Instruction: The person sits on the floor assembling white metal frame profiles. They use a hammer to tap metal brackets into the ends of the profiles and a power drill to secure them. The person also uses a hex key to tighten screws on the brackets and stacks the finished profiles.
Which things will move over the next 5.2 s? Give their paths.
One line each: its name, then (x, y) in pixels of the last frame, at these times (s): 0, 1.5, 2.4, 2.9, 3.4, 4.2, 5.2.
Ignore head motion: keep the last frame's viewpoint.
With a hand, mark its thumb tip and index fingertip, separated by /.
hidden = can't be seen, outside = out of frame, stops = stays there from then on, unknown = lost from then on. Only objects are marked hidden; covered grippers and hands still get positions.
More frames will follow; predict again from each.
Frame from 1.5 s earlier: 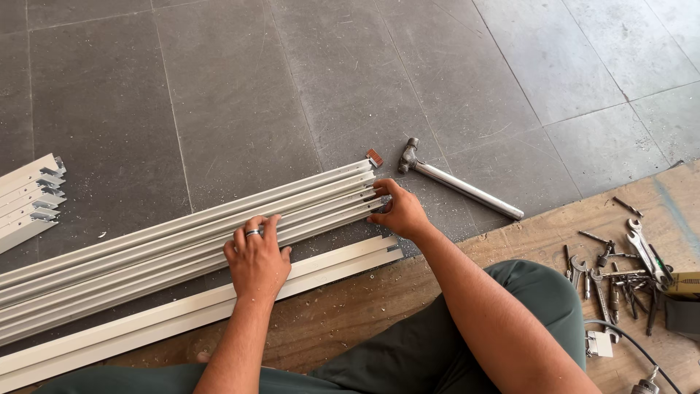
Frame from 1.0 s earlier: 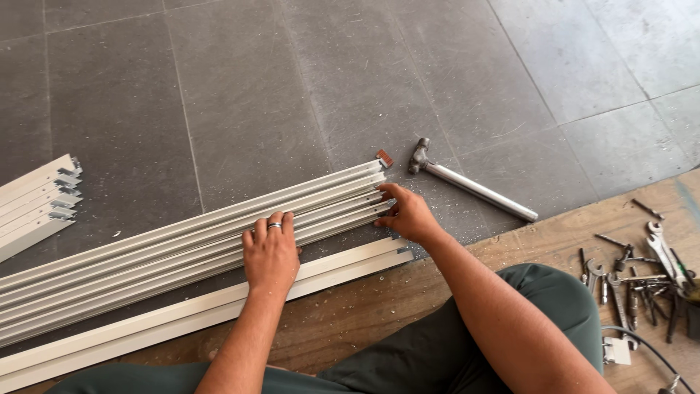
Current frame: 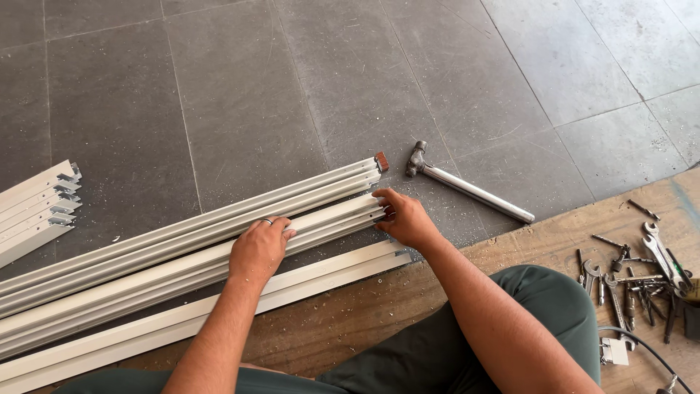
long white metal profile: (195, 279) (201, 282) (208, 290) stops
long white metal profile: (191, 264) (197, 268) (201, 276) stops
long white metal profile: (190, 240) (190, 240) (190, 240) (201, 239) (204, 233) (203, 244) (201, 257)
long white metal profile: (188, 227) (188, 227) (188, 227) (188, 227) (202, 219) (198, 233) (200, 242)
left hand: (293, 232)/(285, 224) (300, 265)/(296, 221) (304, 256)/(296, 237) (284, 219)/(262, 181) (281, 232)/(263, 184) (274, 211)/(264, 206) (286, 234)/(273, 207)
right hand: (376, 226)/(374, 195) (379, 202)/(397, 221) (379, 200)/(403, 217) (386, 188)/(396, 191) (384, 188)/(392, 186) (361, 210)/(337, 174) (356, 297)/(340, 256)

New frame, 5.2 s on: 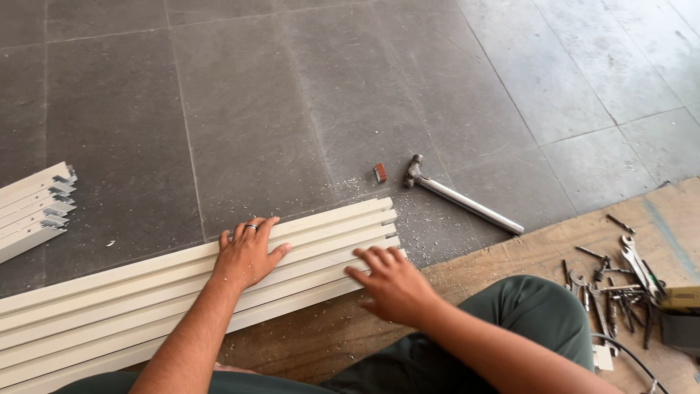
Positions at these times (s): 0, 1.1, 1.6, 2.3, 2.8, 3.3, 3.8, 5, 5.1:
small brown metal bracket: (380, 173) (380, 173) (380, 173) (415, 204) (370, 292) (375, 259) (387, 257) (382, 256) (381, 256)
long white metal profile: (235, 321) (265, 293) (208, 324) stops
long white metal profile: (208, 315) (242, 283) (211, 309) stops
long white metal profile: (201, 301) (222, 277) (206, 295) stops
long white metal profile: (199, 286) (205, 268) (199, 280) stops
long white metal profile: (197, 270) (200, 257) (196, 264) stops
left hand: (287, 246)/(273, 219) (283, 228)/(274, 206) (283, 228)/(273, 206) (304, 232)/(292, 208) (375, 301)/(367, 286) (382, 270)/(371, 256) (390, 269)/(382, 252) (382, 268)/(372, 252) (382, 267)/(373, 254)
right hand: (360, 309)/(343, 268) (362, 208)/(393, 172) (399, 187)/(420, 158) (404, 219)/(400, 194) (385, 312)/(367, 288) (401, 249)/(401, 240) (397, 230)/(398, 221) (401, 223)/(401, 215) (401, 222)/(401, 215)

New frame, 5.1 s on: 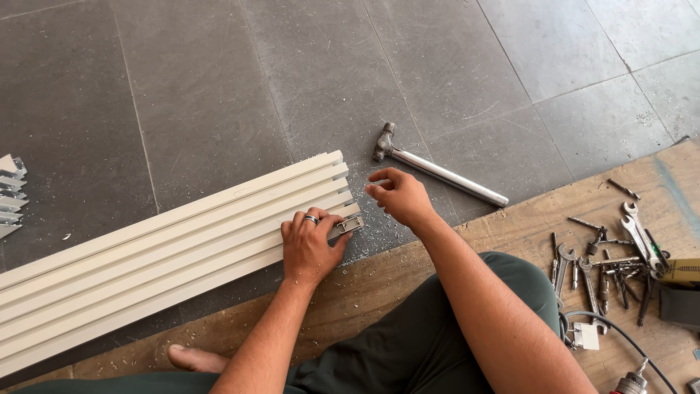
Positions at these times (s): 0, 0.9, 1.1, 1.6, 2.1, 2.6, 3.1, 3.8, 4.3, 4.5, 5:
ball-peen hammer: (437, 172) (437, 172) (437, 172) (431, 170) (417, 209) (429, 219) (409, 181) (416, 171) stops
small brown metal bracket: (349, 224) (350, 225) (350, 224) (347, 223) (344, 225) (343, 226) (334, 200) (342, 210) stops
left hand: (349, 237)/(339, 223) (352, 235)/(342, 224) (352, 235)/(343, 223) (351, 234)/(342, 223) (351, 233)/(342, 221) (350, 233)/(340, 222) (341, 209)/(326, 199) (342, 221)/(332, 207) stops
right hand: (368, 189)/(371, 180) (368, 188)/(373, 179) (374, 181)/(381, 172) (407, 165)/(413, 155) (391, 217)/(411, 213) (388, 227)/(413, 221) (386, 174)/(404, 187) (392, 164)/(410, 185) stops

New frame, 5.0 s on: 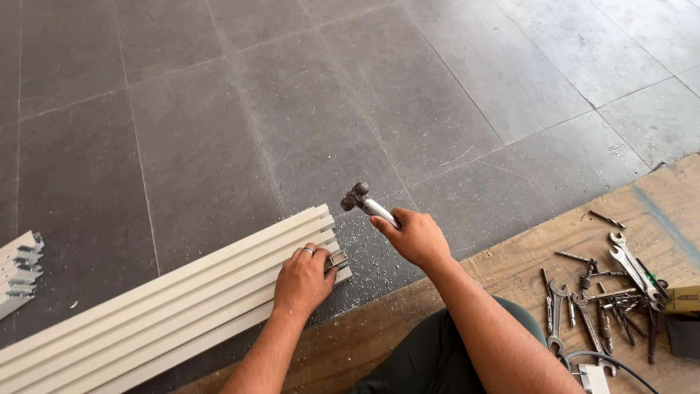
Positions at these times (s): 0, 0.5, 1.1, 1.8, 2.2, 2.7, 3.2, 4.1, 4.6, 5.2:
ball-peen hammer: (396, 223) (397, 226) (400, 234) (399, 238) (408, 257) (406, 233) stops
small brown metal bracket: (336, 260) (335, 260) (335, 261) (335, 261) (336, 263) (324, 248) (321, 254) (328, 251) stops
left hand: (334, 271)/(325, 259) (333, 270)/(325, 261) (334, 271)/(325, 262) (336, 270)/(326, 259) (336, 268)/(328, 261) (327, 258)/(317, 248) (321, 264)/(312, 253) (328, 261)/(319, 251) stops
right hand: (372, 219)/(394, 234) (371, 221)/(393, 235) (369, 225)/(390, 237) (365, 237)/(385, 236) (368, 261)/(394, 257) (377, 227)/(399, 231) (374, 223)/(396, 232) (372, 223)/(392, 233) stops

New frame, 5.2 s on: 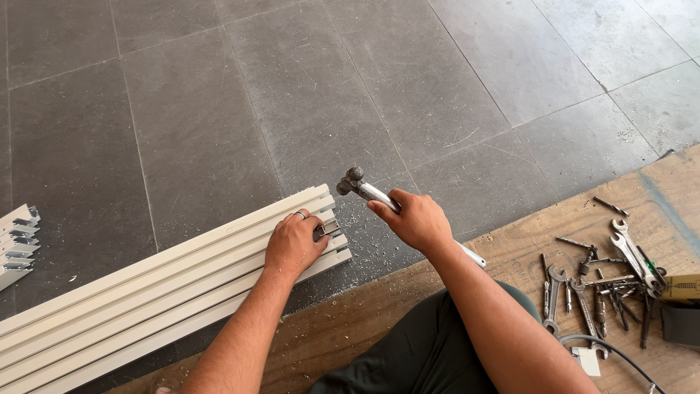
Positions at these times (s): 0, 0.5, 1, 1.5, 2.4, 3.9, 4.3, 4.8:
ball-peen hammer: (404, 213) (408, 234) (406, 212) (402, 213) (371, 216) (401, 206) (384, 216) (398, 200)
small brown metal bracket: (327, 230) (324, 231) (313, 217) (321, 220) (320, 218) (324, 203) (322, 206) (313, 194)
left hand: (329, 239)/(319, 231) (325, 239)/(318, 229) (313, 227)/(305, 216) (320, 231)/(312, 224) (322, 228)/(315, 225) (323, 212)/(316, 204) (324, 212)/(317, 205) (317, 201)/(307, 195)
right hand: (369, 205)/(390, 214) (359, 229)/(384, 224) (374, 202)/(397, 210) (371, 204)/(393, 213) (344, 218)/(359, 206) (375, 196)/(388, 194) (349, 207)/(362, 192) (377, 192)/(389, 187)

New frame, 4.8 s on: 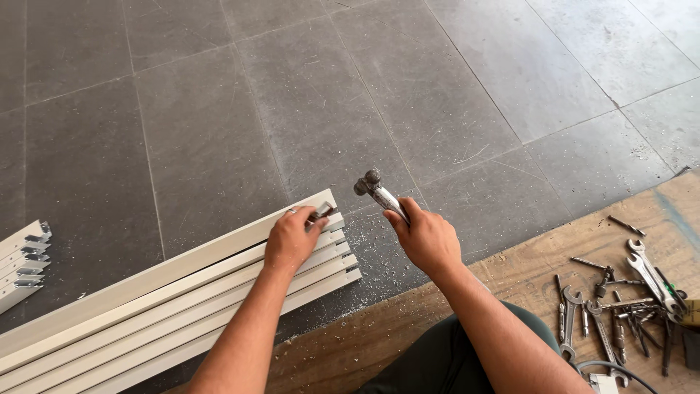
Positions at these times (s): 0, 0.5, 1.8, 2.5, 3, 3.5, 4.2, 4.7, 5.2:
ball-peen hammer: (408, 220) (406, 222) (403, 226) (403, 225) (404, 224) (401, 224) (376, 205) (386, 199) (440, 225)
small brown metal bracket: (322, 212) (295, 193) (319, 212) (328, 207) (328, 207) (329, 208) (330, 209) (329, 207) (334, 195)
left hand: (326, 219)/(316, 213) (299, 198)/(288, 199) (318, 221)/(312, 208) (328, 216)/(321, 205) (326, 217)/(320, 208) (327, 216)/(320, 208) (330, 216)/(324, 208) (329, 213)/(321, 207) (336, 205)/(326, 192)
right hand: (387, 213)/(399, 207) (384, 214)/(394, 208) (381, 218)/(394, 213) (381, 218)/(393, 213) (380, 218)/(393, 211) (380, 220)/(393, 213) (364, 212)/(369, 178) (378, 203)/(385, 178) (416, 215)/(420, 197)

